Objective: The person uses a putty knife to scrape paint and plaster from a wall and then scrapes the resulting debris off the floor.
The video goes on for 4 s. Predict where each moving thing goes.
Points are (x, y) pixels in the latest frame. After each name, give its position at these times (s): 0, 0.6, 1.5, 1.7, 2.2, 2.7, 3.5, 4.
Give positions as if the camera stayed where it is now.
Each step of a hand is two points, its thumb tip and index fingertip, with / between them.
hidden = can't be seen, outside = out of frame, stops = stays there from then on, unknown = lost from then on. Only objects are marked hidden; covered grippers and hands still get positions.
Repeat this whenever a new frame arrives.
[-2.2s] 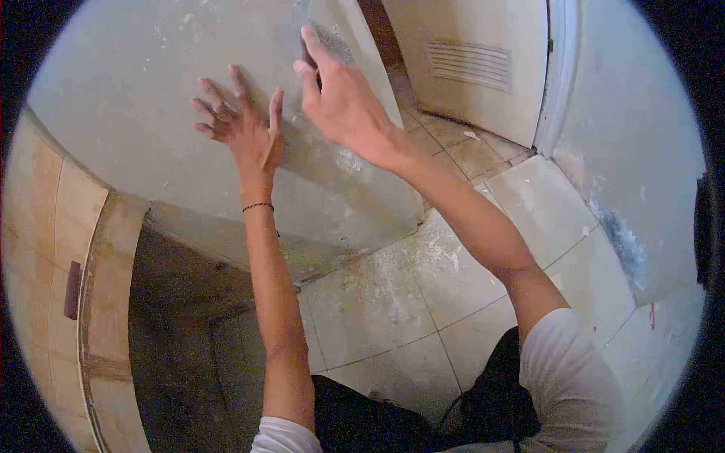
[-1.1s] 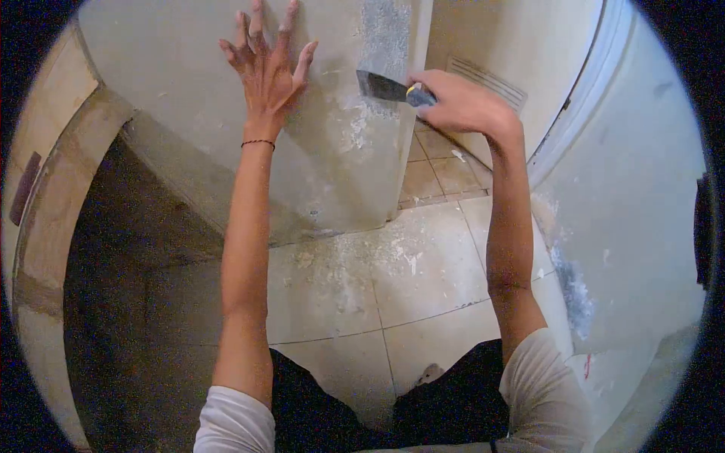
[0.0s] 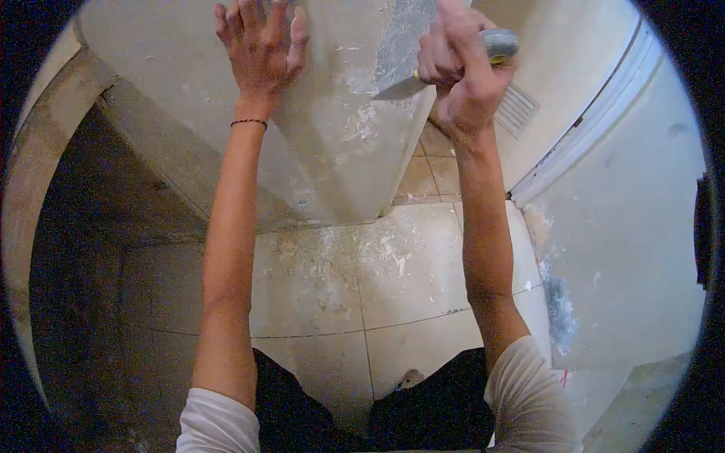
putty knife with gray and yellow handle: (436, 70) (387, 81) (402, 90) (409, 87) (393, 90) (390, 92) (382, 116) (366, 119)
right hand: (446, 16)/(445, 43) (354, 51)/(372, 77) (369, 53)/(385, 88) (381, 49)/(387, 77) (354, 58)/(372, 83) (369, 55)/(374, 80) (347, 88)/(368, 115) (337, 91)/(358, 115)

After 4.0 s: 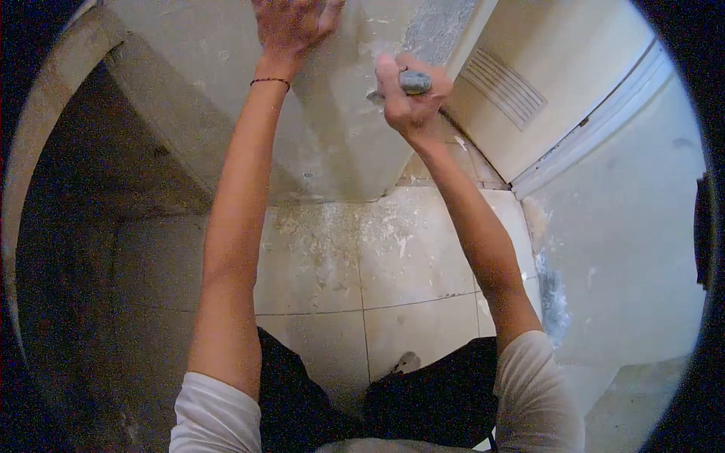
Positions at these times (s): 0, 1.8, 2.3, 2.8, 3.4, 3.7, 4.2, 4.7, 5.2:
putty knife with gray and yellow handle: (399, 87) (407, 93) (400, 96) (393, 99) (407, 88) (406, 94) (389, 93) (415, 94) (405, 94)
right hand: (374, 56)/(390, 83) (407, 56)/(409, 85) unknown

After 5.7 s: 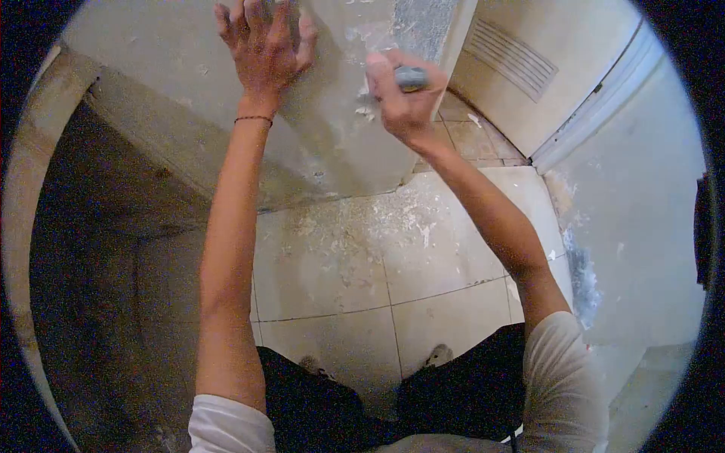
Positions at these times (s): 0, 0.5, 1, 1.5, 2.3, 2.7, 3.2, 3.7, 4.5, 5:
putty knife with gray and yellow handle: (394, 85) (401, 82) (408, 78) (434, 63) (422, 65) (423, 61) (434, 60) (420, 52) (394, 41) (402, 25)
right hand: (364, 58)/(376, 78) (369, 54)/(386, 83) (400, 42)/(410, 71) (418, 28)/(427, 63) (419, 27)/(421, 47) (417, 19)/(421, 55) (423, 18)/(424, 56) (425, 0)/(425, 34) outside/(382, 26) outside/(383, 4)

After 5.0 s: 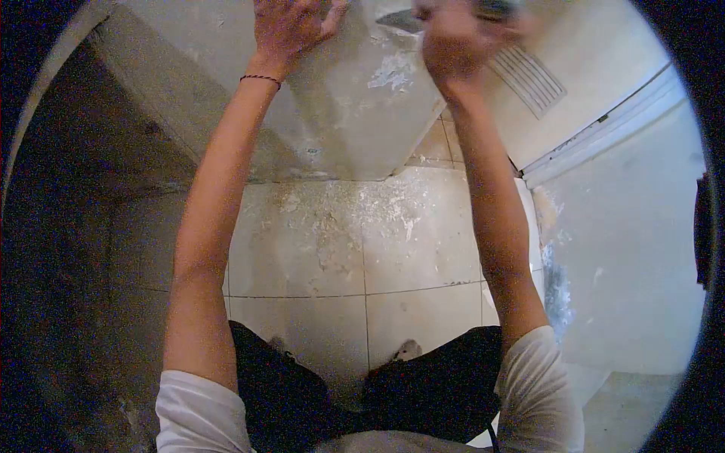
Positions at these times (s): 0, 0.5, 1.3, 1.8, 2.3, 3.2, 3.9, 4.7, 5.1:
putty knife with gray and yellow handle: (442, 15) (426, 19) outside (441, 21) (443, 21) (442, 59) (444, 83) (419, 99) (413, 106)
right hand: outside outside/(429, 8) outside outside/(437, 7) outside/(428, 16) (428, 20)/(434, 56) (434, 52)/(439, 81) (415, 73)/(421, 98) (407, 78)/(410, 100)

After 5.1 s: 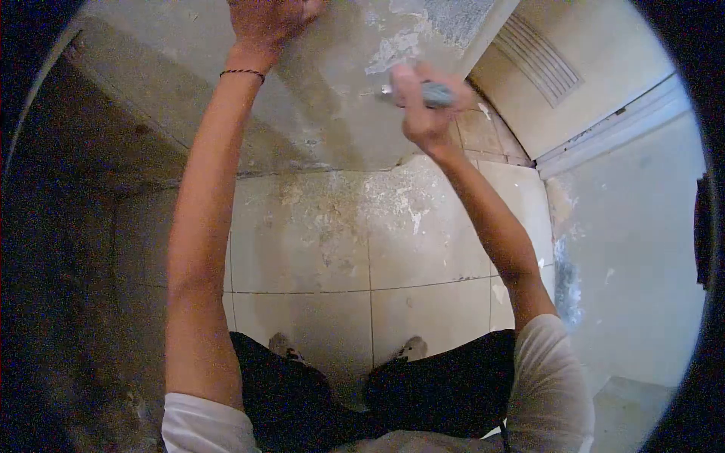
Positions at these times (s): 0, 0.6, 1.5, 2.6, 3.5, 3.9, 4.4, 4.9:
putty knife with gray and yellow handle: (417, 94) (449, 66) (454, 59) (463, 61) (461, 59) (477, 53) (472, 58) (458, 58)
right hand: (408, 62)/(413, 86) (450, 29)/(454, 63) (448, 14)/(450, 50) (454, 17)/(462, 54) (457, 19)/(476, 54) (477, 15)/(488, 48) (483, 20)/(489, 57) (456, 14)/(462, 58)

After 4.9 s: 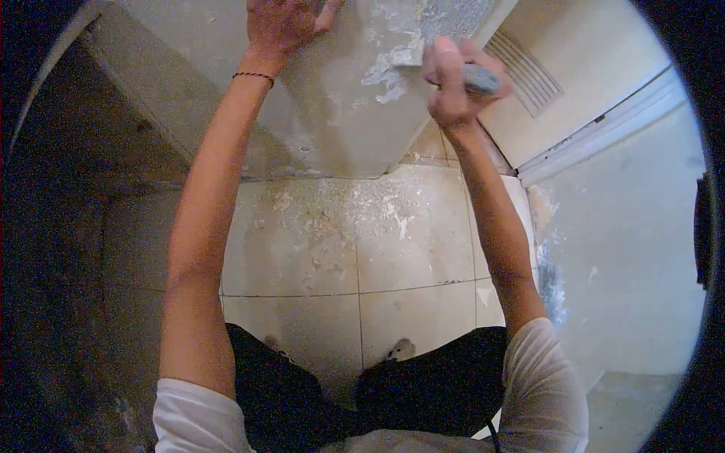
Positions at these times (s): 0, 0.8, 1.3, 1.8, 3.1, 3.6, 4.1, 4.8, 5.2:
putty knife with gray and yellow handle: (446, 74) (373, 88) (402, 96) (370, 97) (386, 107) (393, 109) (374, 102) (339, 94) (356, 102)
right hand: (447, 36)/(450, 73) (349, 40)/(365, 68) (425, 53)/(426, 103) (373, 74)/(376, 100) (380, 77)/(380, 96) (393, 83)/(387, 103) (343, 80)/(348, 91) (311, 73)/(323, 88) (333, 84)/(339, 103)

